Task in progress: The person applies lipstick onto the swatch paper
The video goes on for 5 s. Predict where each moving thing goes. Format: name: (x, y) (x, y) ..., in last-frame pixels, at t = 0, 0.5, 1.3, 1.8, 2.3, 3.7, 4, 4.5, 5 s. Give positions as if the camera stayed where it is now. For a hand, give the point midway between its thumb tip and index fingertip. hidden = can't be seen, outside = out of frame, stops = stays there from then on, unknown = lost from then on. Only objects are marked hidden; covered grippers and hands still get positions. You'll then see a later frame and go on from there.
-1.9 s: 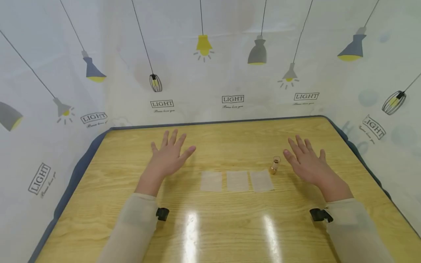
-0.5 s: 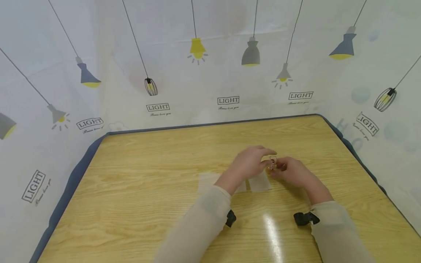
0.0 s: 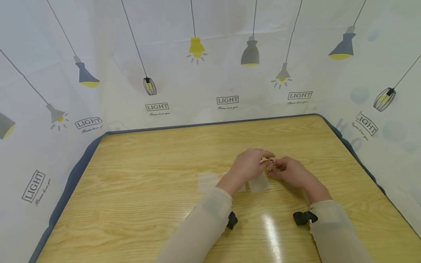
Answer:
red lipstick in metallic tube: (270, 167) (271, 166) (265, 157) (257, 171) (239, 177) (243, 170) stops
clear lipstick cap: (272, 161) (271, 160) (258, 152) (246, 167) (227, 176) (200, 168) (192, 169) (180, 173) (175, 177)
left hand: (271, 158) (270, 158) (256, 147) (243, 162) (234, 174) (209, 165) (199, 165) (187, 170) (181, 174)
right hand: (265, 169) (265, 169) (266, 159) (253, 171) (237, 177) (241, 169) stops

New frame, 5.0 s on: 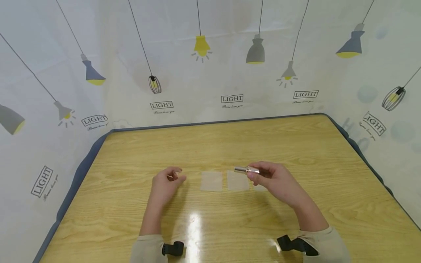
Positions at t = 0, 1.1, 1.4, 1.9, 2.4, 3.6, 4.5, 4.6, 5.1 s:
red lipstick in metallic tube: (247, 170) (247, 170) (247, 170) (248, 170) (246, 169) (238, 167) stops
left hand: (186, 172) (185, 177) (185, 177) (184, 173) (189, 158) (235, 165) stops
right hand: (246, 170) (245, 170) (245, 170) (246, 170) (244, 169) (236, 168) stops

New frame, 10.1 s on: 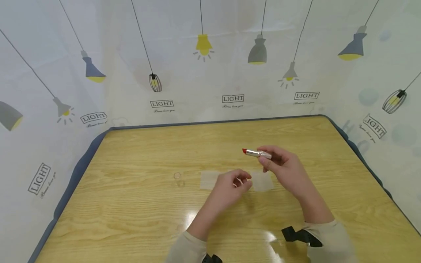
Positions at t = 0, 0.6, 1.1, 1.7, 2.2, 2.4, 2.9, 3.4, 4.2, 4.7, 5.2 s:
red lipstick in metallic tube: (258, 153) (261, 156) (263, 159) (271, 158) (274, 170) (270, 172) (266, 172) (265, 173) (266, 174) (266, 174) (263, 177)
left hand: (250, 178) (265, 203) (260, 193) (256, 175) stops
right hand: (256, 153) (260, 155) (261, 156) (269, 157) (269, 167) (268, 170) (264, 169) (263, 172) (263, 172) (263, 173) (261, 174)

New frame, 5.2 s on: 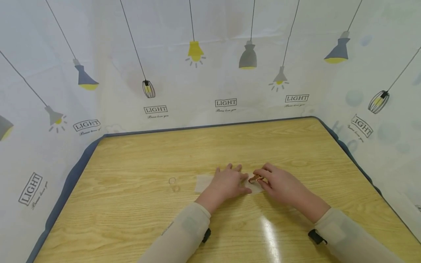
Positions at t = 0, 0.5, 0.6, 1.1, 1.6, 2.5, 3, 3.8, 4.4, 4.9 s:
red lipstick in metallic tube: (257, 178) (255, 183) (255, 183) (256, 178) (262, 174) (268, 166) (257, 171) (238, 176) (238, 180) (234, 186)
left hand: (249, 180) (249, 181) (249, 180) (249, 181) (249, 181) (246, 178) (238, 206) (243, 204) (246, 207) (246, 209)
right hand: (255, 176) (255, 179) (254, 179) (257, 176) (263, 171) (267, 165) (256, 170) (238, 173) (238, 176) (233, 180)

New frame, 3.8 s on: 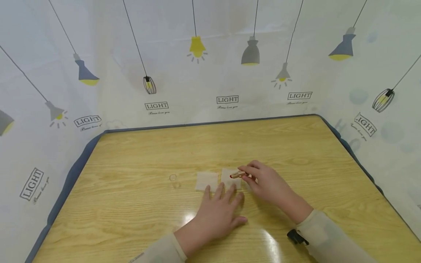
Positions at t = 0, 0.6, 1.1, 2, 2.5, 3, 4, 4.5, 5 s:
red lipstick in metallic tube: (239, 174) (239, 178) (234, 184) (232, 185) (233, 182) (237, 176) (241, 175) (242, 169) (239, 169)
left hand: (244, 202) (247, 205) (247, 207) (247, 208) (247, 209) (246, 210) (246, 212) (246, 212) (237, 207)
right hand: (239, 171) (239, 174) (234, 178) (232, 180) (236, 177) (238, 173) (242, 173) (243, 166) (241, 166)

